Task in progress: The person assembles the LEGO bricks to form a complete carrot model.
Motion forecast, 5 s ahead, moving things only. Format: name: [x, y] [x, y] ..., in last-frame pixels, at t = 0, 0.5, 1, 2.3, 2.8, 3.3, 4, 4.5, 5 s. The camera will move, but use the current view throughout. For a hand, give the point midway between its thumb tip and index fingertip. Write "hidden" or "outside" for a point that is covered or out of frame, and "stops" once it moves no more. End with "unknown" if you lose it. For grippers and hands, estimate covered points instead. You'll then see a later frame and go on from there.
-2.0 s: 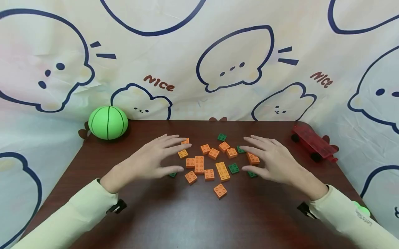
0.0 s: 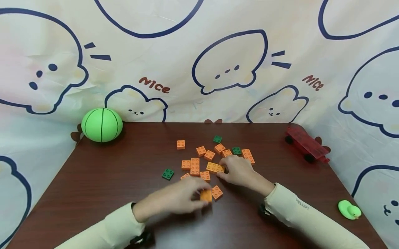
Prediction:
small yellow-orange square brick: [206, 196] [217, 207] [216, 202] [213, 201] [211, 204] hidden hidden hidden hidden
long yellow-orange brick: [216, 168] [216, 167] [221, 163] [219, 187] [216, 195] [215, 197] stops
left hand: [207, 196] [218, 210] [216, 202] [204, 205] [207, 201] [206, 204] stops
right hand: [214, 171] [211, 171] [216, 165] [214, 190] [210, 197] [208, 200] stops

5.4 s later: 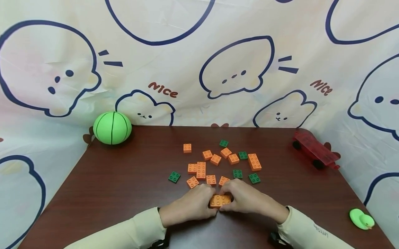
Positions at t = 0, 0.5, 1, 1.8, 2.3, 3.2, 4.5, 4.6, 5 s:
left hand: [210, 207] [211, 207] [210, 207] [214, 206] [213, 205] [193, 165] [202, 166] [202, 166] [201, 163]

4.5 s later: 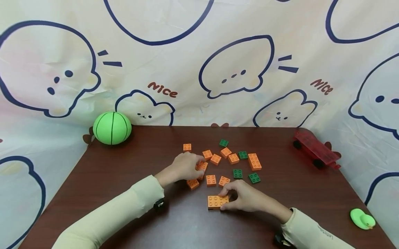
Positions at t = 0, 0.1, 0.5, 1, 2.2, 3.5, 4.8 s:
long orange brick: [202, 169] [202, 167] [204, 166] [199, 178] [207, 199] stops
left hand: [202, 166] [202, 166] [201, 163] [199, 179] [213, 202] [215, 200] [215, 199]
right hand: [216, 204] [216, 204] [216, 204] [215, 203] [215, 204] [215, 205] [248, 159]

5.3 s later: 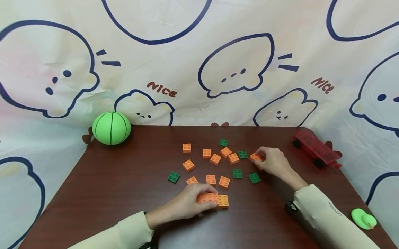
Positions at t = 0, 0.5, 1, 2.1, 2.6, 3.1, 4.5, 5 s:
long yellow-orange brick: [222, 201] [222, 201] [222, 205] [220, 207] [220, 207] [221, 208] [214, 204] [214, 204]
long orange brick: [257, 160] [247, 174] [231, 195] [229, 199] [229, 200] [230, 201] [226, 196] [226, 196]
left hand: [214, 200] [214, 201] [215, 201] [215, 201] [215, 202] [214, 201] [194, 178] [193, 186]
right hand: [251, 158] [238, 175] [223, 198] [221, 203] [223, 208] [222, 208] [216, 202] [215, 202]

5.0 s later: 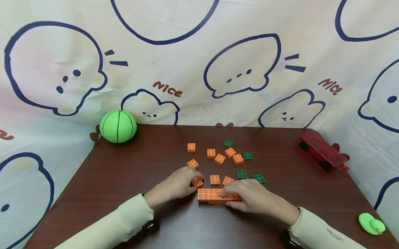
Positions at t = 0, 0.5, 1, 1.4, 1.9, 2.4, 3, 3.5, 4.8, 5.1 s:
small orange square brick: [197, 183] [196, 180] [203, 189] stops
left hand: [197, 185] [195, 181] [201, 189] [202, 193] [204, 190] stops

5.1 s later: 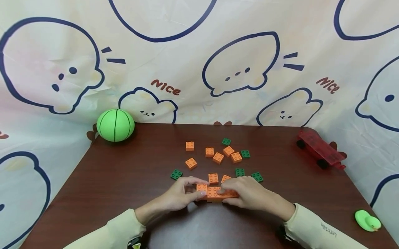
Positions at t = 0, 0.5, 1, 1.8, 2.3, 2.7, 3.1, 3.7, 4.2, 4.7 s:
small orange square brick: [236, 157] [236, 157] [236, 157] [236, 158] [238, 169] [236, 186] [235, 190] stops
left hand: [203, 189] [204, 190] [208, 189] [217, 195] stops
right hand: [218, 199] [218, 200] [227, 169] [233, 161] [235, 173] [234, 192] [232, 196] stops

